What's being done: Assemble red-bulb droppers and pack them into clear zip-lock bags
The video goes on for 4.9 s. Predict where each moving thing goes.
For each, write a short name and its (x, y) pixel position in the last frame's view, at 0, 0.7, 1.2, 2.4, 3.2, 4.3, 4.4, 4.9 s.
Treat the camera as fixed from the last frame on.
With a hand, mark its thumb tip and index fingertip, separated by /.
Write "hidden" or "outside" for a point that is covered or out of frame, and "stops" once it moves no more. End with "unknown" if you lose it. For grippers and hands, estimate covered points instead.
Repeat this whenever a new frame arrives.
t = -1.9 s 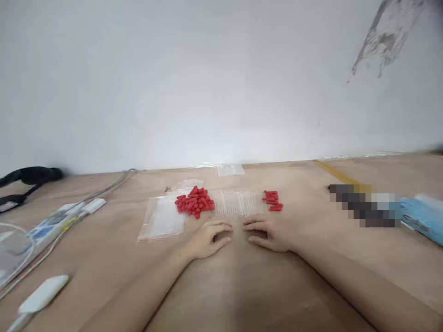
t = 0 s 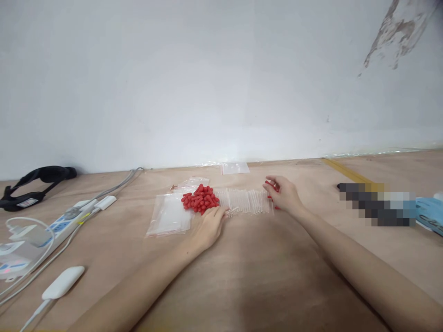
red rubber bulb: (271, 184) (244, 216) (245, 217) (246, 217) (246, 221) (247, 221) (247, 221) (253, 201)
clear glass dropper tube: (231, 211) (230, 217) (231, 219) (233, 219) (233, 222) (233, 223) (233, 223) (237, 211)
left hand: (225, 216)/(229, 212) (225, 221)/(230, 219) (225, 222)/(233, 219) (226, 222)/(233, 219) (227, 225)/(235, 221) (228, 225)/(232, 223) (228, 225)/(232, 223) (231, 226)/(232, 211)
right hand: (265, 185)/(265, 180) (244, 218)/(238, 217) (244, 219)/(240, 220) (243, 220)/(241, 219) (243, 223)/(241, 223) (243, 224)/(243, 223) (243, 225)/(241, 224) (247, 204)/(248, 197)

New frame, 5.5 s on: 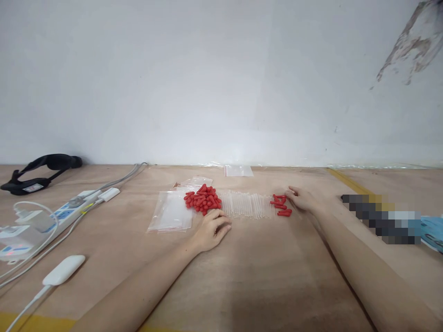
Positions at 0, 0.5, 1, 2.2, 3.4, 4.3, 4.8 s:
red rubber bulb: hidden (284, 196) (282, 197) (248, 217) (249, 226) (247, 227) (255, 212)
clear glass dropper tube: hidden hidden (229, 204) (234, 216) (235, 225) (234, 226) (238, 217)
left hand: (229, 226)/(233, 224) (224, 213)/(223, 212) (234, 196)/(227, 195) (227, 219)/(232, 217) (226, 225)/(237, 223) (231, 228)/(233, 226) (231, 225)/(232, 212)
right hand: (287, 193)/(288, 188) (276, 198)/(278, 199) (274, 199)/(277, 202) (248, 219)/(243, 219) (244, 229)/(243, 229) (242, 230)/(241, 231) (248, 214)/(248, 205)

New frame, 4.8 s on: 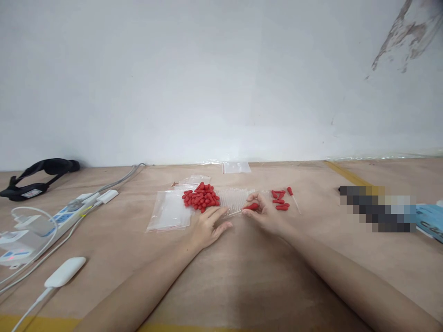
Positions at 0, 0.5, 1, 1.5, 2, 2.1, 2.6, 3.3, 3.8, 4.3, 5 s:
red rubber bulb: (252, 207) (291, 176) hidden hidden hidden hidden hidden hidden hidden (289, 190) (289, 190)
clear glass dropper tube: (236, 213) hidden hidden hidden hidden hidden hidden hidden hidden (295, 201) (295, 201)
red rubber bulb: hidden hidden hidden (205, 196) (202, 199) (205, 204) (216, 209) (216, 210) (217, 211) (216, 211) (221, 215)
clear glass dropper tube: hidden hidden hidden hidden hidden hidden hidden (268, 203) (273, 212) (271, 227) (233, 216)
left hand: (229, 221)/(230, 208) (225, 219)/(227, 211) (217, 208)/(216, 204) (212, 196)/(210, 195) (210, 197)/(208, 197) (213, 202)/(212, 199) (217, 212)/(216, 210) (218, 212)/(217, 209) (218, 212)/(218, 208) (218, 213)/(220, 211) (227, 217)/(227, 213)
right hand: (245, 210)/(245, 201) (287, 181)/(285, 177) (284, 186)/(282, 182) (279, 191)/(279, 194) (279, 191)/(276, 194) (278, 190)/(276, 192) (267, 192)/(267, 194) (266, 204)/(266, 197) (269, 202)/(277, 205) (280, 237)/(290, 243) (246, 222)/(237, 219)

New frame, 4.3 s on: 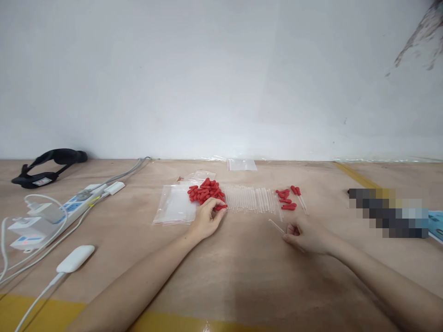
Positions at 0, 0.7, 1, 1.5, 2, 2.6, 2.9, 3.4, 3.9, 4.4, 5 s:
red rubber bulb: (221, 207) (226, 211) (227, 211) (232, 220) (232, 220) (232, 216) (282, 176) (289, 188) stops
clear glass dropper tube: (277, 226) (239, 212) (240, 212) (244, 219) (243, 221) (243, 218) (291, 185) hidden hidden hidden (298, 201)
red rubber bulb: hidden hidden hidden hidden hidden hidden hidden hidden (280, 192) (278, 191) (267, 195)
left hand: (223, 209)/(225, 207) (232, 214)/(232, 210) (231, 215)/(232, 211) (235, 221)/(237, 223) (236, 223)/(237, 224) (236, 221)/(238, 215) (227, 216)/(230, 206) (227, 217)/(230, 211) (213, 195)/(214, 192) (233, 192)/(222, 190) (229, 190)/(223, 190)
right hand: (285, 236)/(295, 243) (252, 220)/(242, 216) (251, 219)/(243, 216) (250, 221)/(246, 223) (249, 221)/(250, 230) (248, 220)/(250, 228) (288, 186)/(291, 194) (292, 194)/(298, 201) (279, 192)/(285, 198) (277, 191)/(280, 194) (268, 196)/(265, 196)

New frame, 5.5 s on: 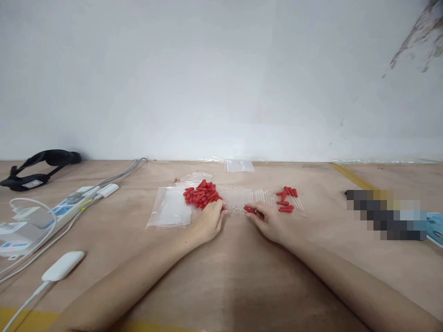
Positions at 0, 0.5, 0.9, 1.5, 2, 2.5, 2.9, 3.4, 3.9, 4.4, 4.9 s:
red rubber bulb: (250, 209) (246, 216) (247, 219) (247, 221) (249, 220) (247, 223) (248, 215) (297, 173) (295, 186) hidden hidden
clear glass dropper tube: (228, 212) (233, 216) (235, 219) (236, 222) (237, 220) (236, 223) (236, 217) (274, 206) (301, 199) hidden hidden
left hand: (224, 210)/(227, 213) (227, 218)/(233, 216) (229, 221)/(236, 219) (229, 224)/(238, 223) (229, 222)/(233, 219) (231, 225)/(234, 224) (231, 221)/(235, 218) (213, 197)/(214, 193) (217, 194)/(218, 194) (215, 187)/(215, 186) (210, 187)/(209, 185)
right hand: (249, 214)/(245, 208) (246, 219)/(240, 216) (244, 222)/(241, 220) (246, 225)/(240, 224) (247, 223)/(245, 221) (243, 226)/(241, 226) (243, 220)/(240, 217) (292, 175)/(293, 169) (285, 186)/(286, 183) (280, 191)/(279, 194) (273, 194)/(271, 196)

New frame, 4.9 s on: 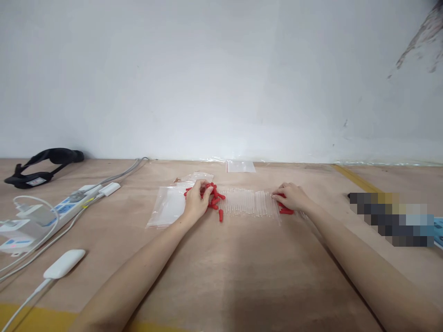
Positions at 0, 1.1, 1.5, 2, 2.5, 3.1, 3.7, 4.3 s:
red rubber bulb: (205, 190) (224, 208) (228, 214) (229, 216) (231, 218) (233, 224) (234, 228) (295, 183)
clear glass dropper tube: hidden (279, 214) (282, 220) (247, 217) (244, 220) (245, 225) (244, 227) (304, 193)
left hand: (210, 188)/(210, 185) (228, 209)/(230, 203) (231, 217)/(233, 213) (234, 219)/(229, 212) (236, 222)/(235, 217) (237, 227)/(238, 227) (238, 230)/(239, 229) (229, 223)/(231, 216)
right hand: (274, 195)/(272, 197) (276, 221)/(292, 225) (278, 215)/(292, 222) (254, 220)/(249, 218) (250, 224)/(245, 222) (250, 227)/(246, 228) (245, 227)/(247, 233) (297, 191)/(301, 196)

